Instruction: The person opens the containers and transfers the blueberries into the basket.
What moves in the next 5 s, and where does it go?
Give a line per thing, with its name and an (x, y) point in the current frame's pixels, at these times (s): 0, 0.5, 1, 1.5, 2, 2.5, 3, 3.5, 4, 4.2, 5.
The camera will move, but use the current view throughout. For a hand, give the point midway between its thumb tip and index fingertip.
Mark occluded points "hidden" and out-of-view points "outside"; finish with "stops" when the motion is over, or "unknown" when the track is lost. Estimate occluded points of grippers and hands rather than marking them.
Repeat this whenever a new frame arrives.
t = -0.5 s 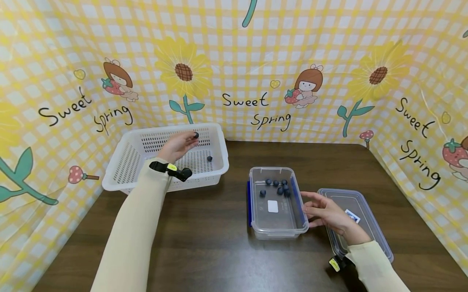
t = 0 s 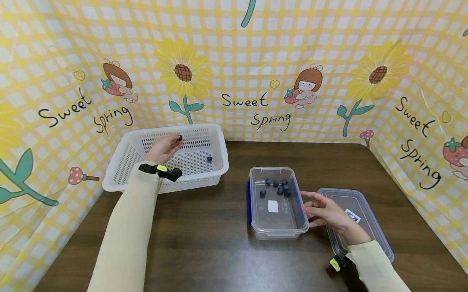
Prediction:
blueberry: (180, 138) (174, 137) (212, 155) stops
blueberry: (263, 193) (263, 193) (263, 193) (263, 193) (263, 193) (263, 193) (263, 193) (263, 193) (266, 187) (268, 185) (274, 175)
left hand: (174, 135) (164, 135) (169, 134) (199, 132) (233, 147) (255, 172) (263, 180) (261, 186) (256, 193) (257, 194) (267, 173)

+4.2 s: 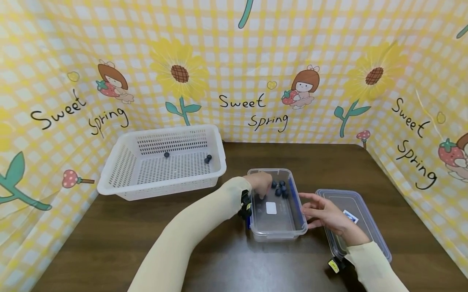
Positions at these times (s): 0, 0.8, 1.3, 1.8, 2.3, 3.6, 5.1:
blueberry: (266, 187) (272, 176) (260, 155) (232, 141) (201, 136) (206, 153) (206, 153)
left hand: (255, 195) (265, 175) (252, 153) (224, 139) (194, 134) (184, 135) (259, 165)

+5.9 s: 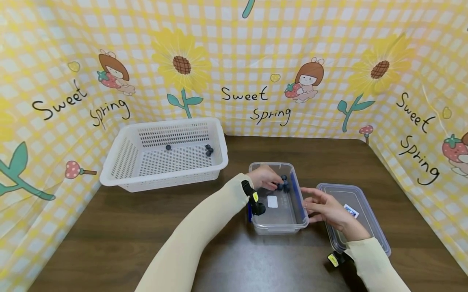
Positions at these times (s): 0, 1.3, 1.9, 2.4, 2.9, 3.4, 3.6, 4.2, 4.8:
blueberry: (280, 187) hidden (284, 172) (262, 151) (230, 140) (200, 137) (192, 139) (197, 157) (197, 157)
left hand: (274, 182) (283, 188) (277, 168) (253, 148) (221, 137) (191, 134) (183, 135) (165, 127) (196, 125)

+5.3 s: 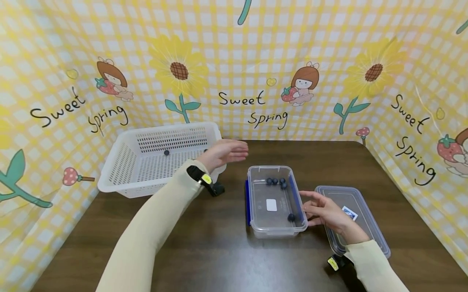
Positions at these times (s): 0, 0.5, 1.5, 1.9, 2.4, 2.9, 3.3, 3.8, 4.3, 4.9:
blueberry: (291, 217) (291, 217) (292, 221) (293, 218) (293, 213) (266, 167) (239, 146) (210, 134) (187, 135) (180, 156)
left hand: (238, 145) (267, 177) (283, 216) (287, 227) (285, 210) (258, 165) (232, 145) (204, 134) (181, 133) (167, 136)

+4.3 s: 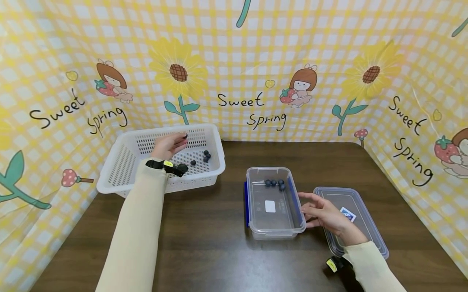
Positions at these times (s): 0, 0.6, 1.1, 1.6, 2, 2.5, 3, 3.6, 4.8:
blueberry: (185, 135) (179, 156) stops
blueberry: (282, 187) (282, 187) (282, 187) (282, 187) (282, 187) (282, 187) (282, 187) (285, 189) (259, 158)
left hand: (180, 134) (166, 137) (179, 136) (220, 135) (247, 151) (265, 172) (271, 179) (279, 188) (252, 156)

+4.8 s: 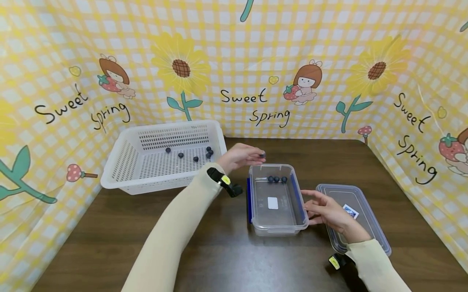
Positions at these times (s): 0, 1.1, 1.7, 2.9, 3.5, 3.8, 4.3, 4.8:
blueberry: (262, 156) (193, 140) (203, 150) stops
blueberry: (271, 178) (271, 178) (271, 178) (271, 178) (274, 183) (280, 188) (288, 192) (290, 188)
left hand: (255, 154) (187, 135) (187, 135) (262, 168) (271, 179) (274, 184) (281, 190) (283, 187)

